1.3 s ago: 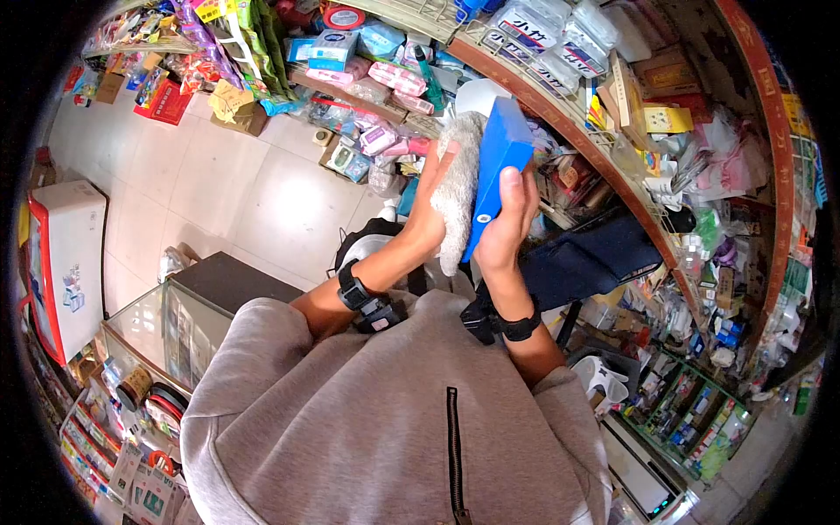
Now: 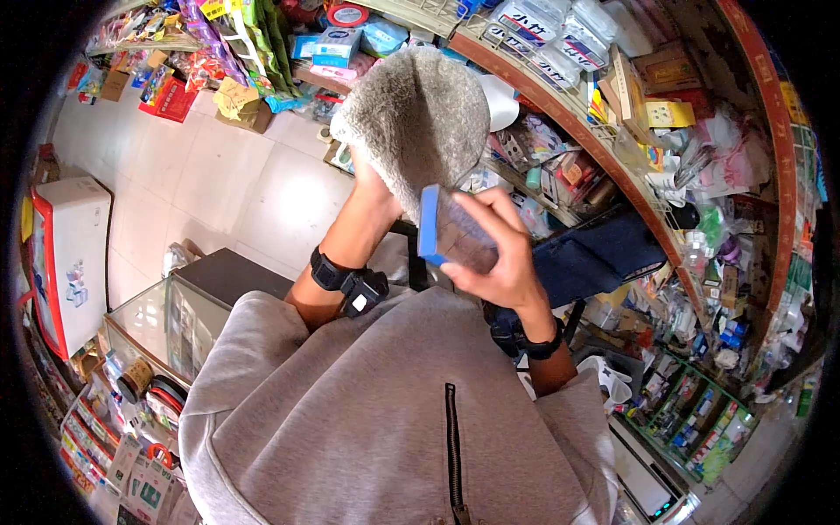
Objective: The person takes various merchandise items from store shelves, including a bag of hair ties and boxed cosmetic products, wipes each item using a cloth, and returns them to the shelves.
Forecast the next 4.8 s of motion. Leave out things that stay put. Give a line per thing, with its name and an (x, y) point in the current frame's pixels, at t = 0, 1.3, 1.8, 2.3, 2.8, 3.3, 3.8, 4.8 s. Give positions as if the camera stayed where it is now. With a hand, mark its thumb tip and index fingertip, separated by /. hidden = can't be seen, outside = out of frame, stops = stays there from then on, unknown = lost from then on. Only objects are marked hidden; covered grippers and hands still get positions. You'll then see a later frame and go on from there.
blue box with white patterned front: (454, 234) (464, 180) (538, 178) (483, 188) (485, 190) (441, 181) (446, 176) (495, 160)
gray fluffy cloth: (415, 125) (433, 175) (451, 183) (433, 181) (420, 160) (407, 190) (422, 170) (451, 196)
left hand: (384, 98)/(430, 80) (425, 129)/(467, 125) (446, 139)/(484, 139) (427, 119)/(472, 119) (406, 110)/(460, 110) (406, 135)/(447, 143) (405, 130)/(463, 135) (459, 144)/(478, 130)
right hand: (449, 254)/(469, 185) (460, 184)/(477, 133) (606, 147)/(543, 107) (503, 157)/(500, 163) (502, 173)/(492, 158) (511, 195)/(519, 162) (447, 215)/(456, 169) (512, 170)/(509, 136)

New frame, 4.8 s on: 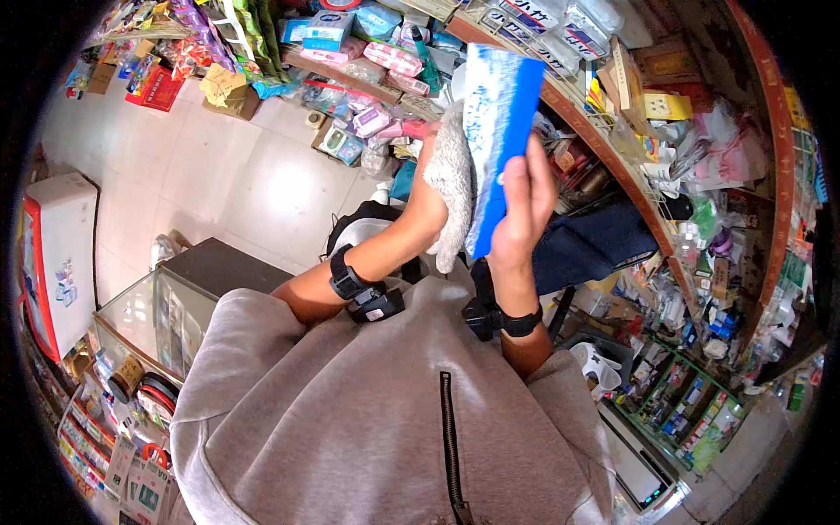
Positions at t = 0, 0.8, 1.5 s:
blue box with white patterned front: (499, 144) (487, 174) (494, 173)
gray fluffy cloth: (450, 181) (436, 164) (418, 143)
left hand: (460, 127)/(479, 114) (427, 95)/(480, 99) (388, 86)/(437, 91)
right hand: (517, 156)/(513, 121) (502, 163)/(497, 146) (518, 159)/(508, 142)

